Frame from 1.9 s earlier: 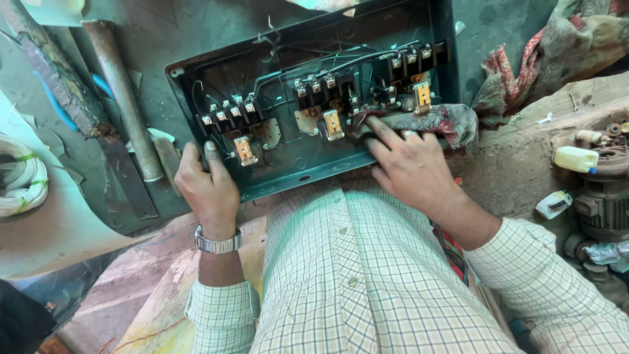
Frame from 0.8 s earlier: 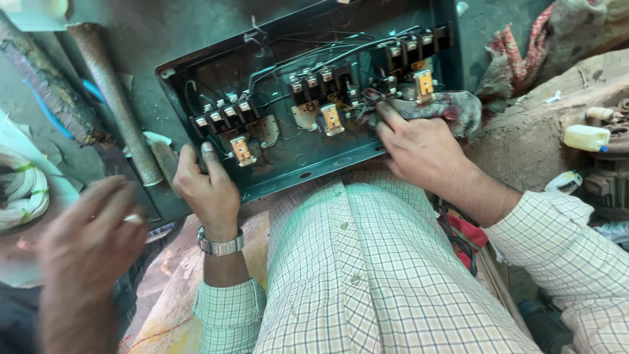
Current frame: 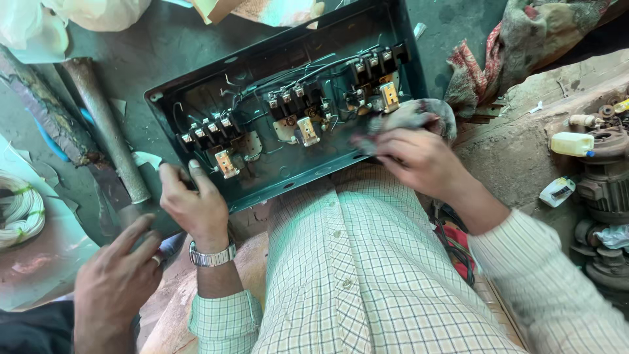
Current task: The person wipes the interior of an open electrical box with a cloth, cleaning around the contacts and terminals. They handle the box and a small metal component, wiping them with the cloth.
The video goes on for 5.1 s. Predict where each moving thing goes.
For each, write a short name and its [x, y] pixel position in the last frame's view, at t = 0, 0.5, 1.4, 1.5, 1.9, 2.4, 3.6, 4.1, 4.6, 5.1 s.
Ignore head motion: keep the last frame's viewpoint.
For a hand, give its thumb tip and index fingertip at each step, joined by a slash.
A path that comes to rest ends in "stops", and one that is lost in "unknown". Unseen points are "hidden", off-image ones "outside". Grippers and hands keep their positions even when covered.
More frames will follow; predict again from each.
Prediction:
dark open electrical box with contactors: [290, 110] [281, 125] [311, 115] [298, 117] [286, 141] [268, 218] [275, 145] [264, 117] [263, 118] [256, 117]
red and grey patterned cloth: [425, 118] [491, 83] [478, 85] [444, 101] [426, 151] [468, 39] [470, 118] [460, 145] [492, 106] [505, 88]
left hand: [191, 163]/[186, 180] [223, 226]/[225, 237] [375, 153]/[368, 147] [368, 155]/[361, 152] [346, 187]/[329, 185] [337, 280]/[312, 272] [192, 116]/[226, 83] [285, 163]/[282, 166] [313, 153]/[338, 111] [385, 121]/[381, 115]
right hand: [386, 161]/[387, 152] [530, 83]/[540, 76] [443, 141]/[429, 134] [451, 122]/[440, 119] [453, 135]/[440, 124] outside [397, 118]/[405, 123] [471, 113]/[476, 100] [506, 113]/[531, 90] [516, 88]/[533, 71]

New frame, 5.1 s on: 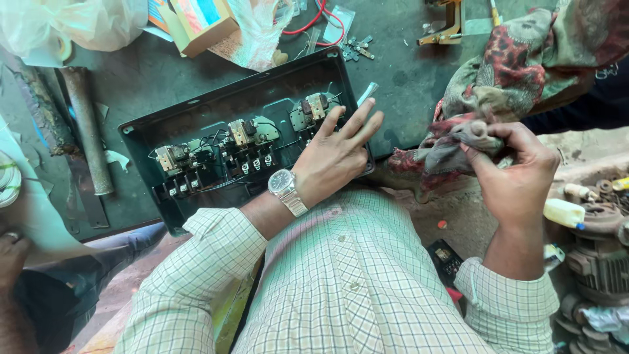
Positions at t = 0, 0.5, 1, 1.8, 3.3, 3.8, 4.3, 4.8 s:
dark open electrical box with contactors: [248, 140] [244, 157] [244, 157] [253, 166] [257, 156] [259, 158] [256, 155] [259, 153]
red and grey patterned cloth: [457, 146] [447, 131] [354, 105] [336, 103] [353, 90] [361, 100] [353, 103] [372, 135]
left hand: [350, 160]/[347, 155] [311, 107]/[300, 99] [279, 185]/[275, 171] [312, 216]/[293, 208] [309, 209]/[293, 207] stops
right hand: [466, 147]/[481, 135] [460, 130]/[469, 120] [378, 129]/[373, 119] [359, 113]/[328, 98] [396, 149]/[375, 138] [385, 157]/[373, 147] [381, 142]/[365, 129] [392, 177]/[371, 163]

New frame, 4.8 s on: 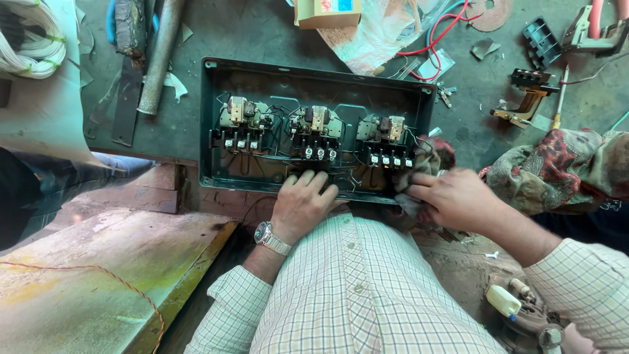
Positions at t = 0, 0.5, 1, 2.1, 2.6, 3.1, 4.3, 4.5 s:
dark open electrical box with contactors: [314, 130] [314, 129] [312, 133] [305, 122] [326, 119] [331, 124] [304, 116] [303, 116]
red and grey patterned cloth: [429, 165] [429, 170] [426, 173] [399, 171] [391, 160] [426, 154] [407, 169] [401, 168]
left hand: [342, 203]/[329, 192] [344, 201]/[331, 191] [347, 201]/[328, 192] [202, 127]/[196, 122] [216, 130]/[205, 124] [219, 132]/[209, 126] [195, 112]/[187, 101] [195, 111]/[189, 101]
right hand: [429, 208]/[413, 189] [413, 222]/[392, 193] [420, 213]/[404, 192] [338, 209]/[338, 183] [379, 175]/[382, 145] [367, 187]/[373, 153] [352, 199]/[359, 182] [340, 194]/[346, 171]

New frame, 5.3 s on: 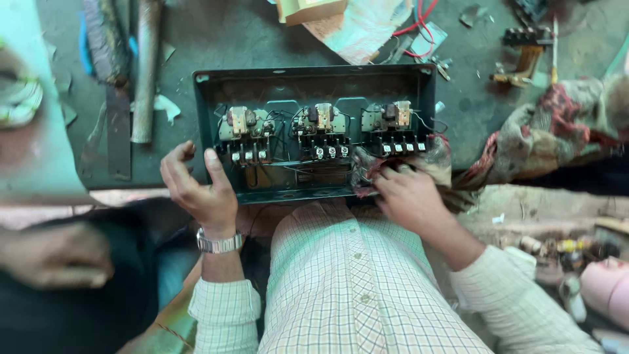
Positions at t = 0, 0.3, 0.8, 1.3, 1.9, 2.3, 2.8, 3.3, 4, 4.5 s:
dark open electrical box with contactors: [314, 132] [333, 134] [370, 181] [370, 181] [370, 181] [370, 181] [370, 181] [327, 147] [328, 138] [336, 134]
red and grey patterned cloth: [429, 162] [428, 163] [472, 164] [499, 172] [503, 180] [504, 183] [485, 184] [430, 180] [423, 171] [420, 169]
left hand: [208, 148]/[191, 144] [267, 178]/[249, 177] [457, 200]/[448, 198] [509, 188]/[503, 179] [491, 189]/[484, 179] [499, 189]/[488, 183] [430, 206]/[412, 210] [367, 188]/[364, 164] [360, 189]/[366, 167] [362, 191]/[365, 175]
right hand: [379, 202]/[378, 180] [395, 207]/[392, 191] [483, 168]/[486, 161] [498, 166]/[485, 153] [514, 181]/[493, 165] [509, 179]/[491, 171] [509, 180]/[498, 167] [390, 219]/[394, 191] [375, 207]/[374, 170] [371, 211]/[372, 180]

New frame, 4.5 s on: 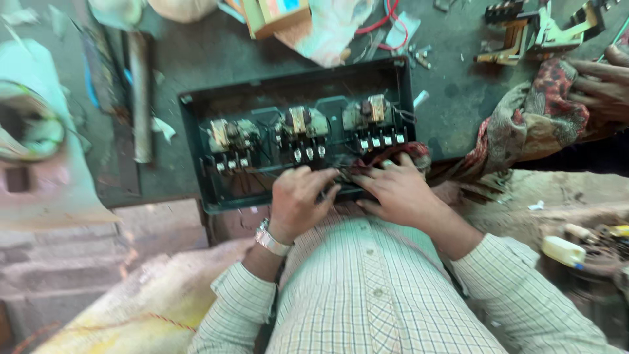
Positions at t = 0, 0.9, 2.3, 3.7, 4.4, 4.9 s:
dark open electrical box with contactors: [299, 134] [304, 140] [319, 133] [326, 133] [314, 127] [309, 131]
red and grey patterned cloth: [403, 155] [403, 155] [405, 162] [400, 167] [364, 176] [294, 188]
left hand: [337, 187]/[336, 171] [345, 200]/[334, 183] [331, 200]/[303, 183] [315, 188]/[311, 183] [212, 168]/[199, 170] [212, 164]/[196, 155]
right hand: [357, 206]/[356, 174] [354, 197]/[355, 161] [370, 210]/[360, 179] [404, 189]/[392, 172] [357, 202]/[349, 185] [305, 200]/[294, 187]

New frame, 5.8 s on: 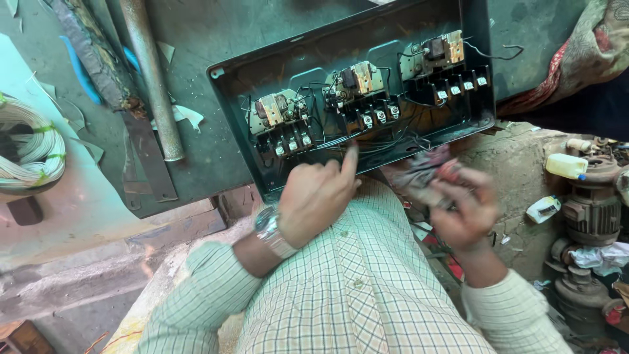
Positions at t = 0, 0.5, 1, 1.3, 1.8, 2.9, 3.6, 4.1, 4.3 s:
red and grey patterned cloth: [425, 171] [377, 151] [379, 153] [370, 156] [342, 160] [342, 161] [362, 172] [345, 164] [315, 172]
left hand: [353, 182]/[350, 154] [347, 180]/[346, 151] [348, 181]/[351, 153] [350, 185]/[348, 155] [313, 196]/[304, 194] [320, 202]/[299, 215] [313, 196]/[290, 208] [254, 162]/[235, 137] [251, 163]/[233, 139]
right hand: [431, 187]/[436, 174] [355, 169]/[383, 133] [366, 165]/[380, 144] [366, 174]/[369, 150] [335, 190]/[339, 153] [350, 188]/[346, 153] [370, 188]/[368, 181] [296, 213]/[305, 167] [299, 220]/[291, 181]

